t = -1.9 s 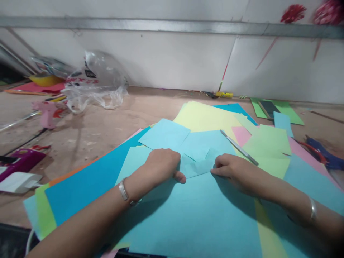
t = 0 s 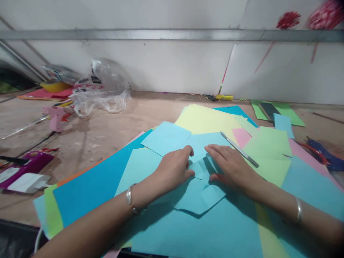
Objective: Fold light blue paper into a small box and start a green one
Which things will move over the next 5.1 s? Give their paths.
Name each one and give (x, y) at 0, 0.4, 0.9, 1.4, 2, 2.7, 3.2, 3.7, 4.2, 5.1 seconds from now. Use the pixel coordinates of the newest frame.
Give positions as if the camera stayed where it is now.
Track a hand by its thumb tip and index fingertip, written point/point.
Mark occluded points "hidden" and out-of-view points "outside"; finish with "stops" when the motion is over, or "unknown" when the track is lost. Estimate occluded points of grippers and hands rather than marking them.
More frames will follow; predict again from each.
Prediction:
light blue origami paper: (201, 188) (207, 178) (209, 184) (212, 182) (210, 181) (202, 176) (210, 171) (210, 169) (208, 157) (209, 179)
left hand: (191, 171)/(192, 157) (192, 169)/(198, 167) (200, 176)/(204, 174) (199, 177)/(203, 174) (195, 175)/(196, 178) (166, 189)/(172, 198) (199, 182)/(199, 173) (196, 181)/(200, 173) unknown
right hand: (213, 170)/(206, 150) (224, 159)/(218, 164) (221, 169)/(220, 171) (236, 168)/(231, 172) (225, 172)/(220, 173) (227, 168)/(223, 174) (224, 167)/(213, 156) (219, 160)/(210, 159) (222, 155)/(215, 156) (218, 165)/(215, 168)

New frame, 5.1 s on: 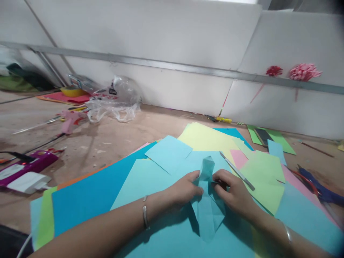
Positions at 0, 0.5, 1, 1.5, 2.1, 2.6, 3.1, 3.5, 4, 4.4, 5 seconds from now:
light blue origami paper: (207, 197) (208, 200) (210, 205) (216, 197) (216, 198) (219, 206) (222, 212) (225, 211) (210, 218) (212, 219) (203, 220)
left hand: (203, 196)/(210, 182) (202, 197)/(210, 188) (204, 197)/(212, 192) (209, 189)/(206, 180) (211, 186)/(209, 180) (212, 173)/(208, 179) (215, 182)/(207, 185) (216, 182)/(208, 187) (203, 192)/(211, 191) (202, 194)/(209, 195) (201, 192)/(206, 195)
right hand: (216, 183)/(214, 186) (215, 183)/(210, 185) (212, 183)/(213, 180) (216, 179)/(216, 179) (214, 183)/(212, 181) (218, 181)/(213, 183) (217, 184)/(217, 190) (218, 183)/(220, 187) (215, 190)/(220, 194) (223, 196)/(219, 196) (213, 192)/(212, 193)

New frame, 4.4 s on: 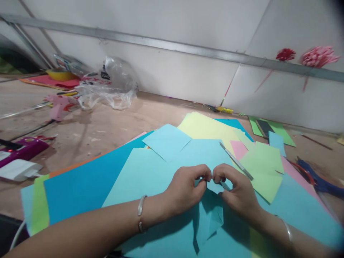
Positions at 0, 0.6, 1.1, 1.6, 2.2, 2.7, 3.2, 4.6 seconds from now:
light blue origami paper: (211, 208) (201, 208) (207, 211) (207, 216) (199, 210) (196, 210) (197, 201) (213, 161)
left hand: (201, 183)/(209, 185) (200, 182)/(205, 185) (205, 184)/(211, 177) (206, 185)/(214, 175) (204, 160)/(216, 179) (210, 166)/(214, 188) (210, 165)/(212, 186) (206, 172)/(207, 162)
right hand: (222, 186)/(219, 186) (212, 182)/(211, 183) (214, 179)/(214, 187) (217, 182)/(219, 194) (216, 180)/(217, 188) (217, 184)/(218, 193) (215, 184)/(220, 190) (215, 170)/(219, 168)

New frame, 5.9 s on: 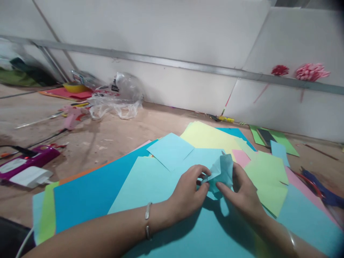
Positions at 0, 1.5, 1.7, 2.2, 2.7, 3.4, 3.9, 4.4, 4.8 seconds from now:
light blue origami paper: (220, 174) (210, 186) (214, 188) (219, 191) (217, 193) (222, 199) (217, 197) (209, 174) (208, 172)
left hand: (206, 185)/(210, 179) (208, 199)/(214, 177) (219, 205)/(218, 174) (221, 184)/(228, 181) (217, 178)/(225, 185) (215, 187)/(217, 191) (208, 192)/(211, 192) (196, 175)/(196, 177) (198, 176)/(199, 177)
right hand: (219, 180)/(221, 166) (220, 191)/(213, 188) (229, 187)/(219, 187) (228, 186)/(218, 177) (227, 187)/(222, 176) (227, 185)/(220, 168) (222, 188)/(210, 171) (221, 186)/(224, 179) (218, 180)/(215, 181)

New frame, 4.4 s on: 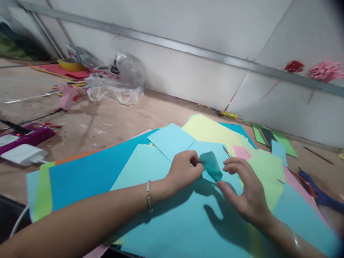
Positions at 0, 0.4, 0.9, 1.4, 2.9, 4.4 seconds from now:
light blue origami paper: (211, 166) (209, 165) (213, 177) (211, 174) (212, 191) (214, 199)
left hand: (197, 167)/(197, 169) (199, 168)/(200, 169) (205, 177)/(209, 178) (200, 176)/(205, 176) (201, 184)/(207, 189) (211, 189)/(210, 190)
right hand: (223, 179)/(226, 172) (219, 173)/(216, 174) (218, 177)/(217, 185) (213, 181)/(215, 168) (216, 189)/(218, 196) (222, 194)/(219, 194)

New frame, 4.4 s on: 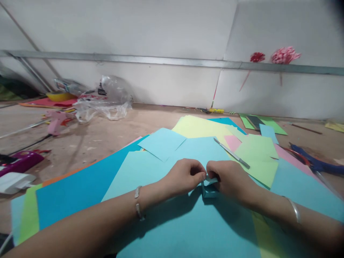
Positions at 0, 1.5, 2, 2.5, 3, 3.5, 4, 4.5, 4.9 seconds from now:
light blue origami paper: (210, 186) (205, 183) (208, 186) (206, 186) (210, 188) (196, 162) (211, 134) (198, 130) (195, 128)
left hand: (204, 176)/(204, 179) (202, 158)/(218, 184) (207, 159)/(217, 193) (203, 158)/(218, 197) (213, 164)/(218, 196) (189, 146)/(205, 165) (227, 220)/(227, 202) (226, 232)/(222, 189) (224, 229)/(221, 188)
right hand: (218, 180)/(215, 181) (214, 178)/(214, 184) (213, 182)/(212, 187) (213, 182)/(212, 186) (212, 179)/(212, 185) (211, 160)/(200, 158) (218, 139)/(216, 141) (206, 131)/(205, 136) (198, 129)/(200, 132)

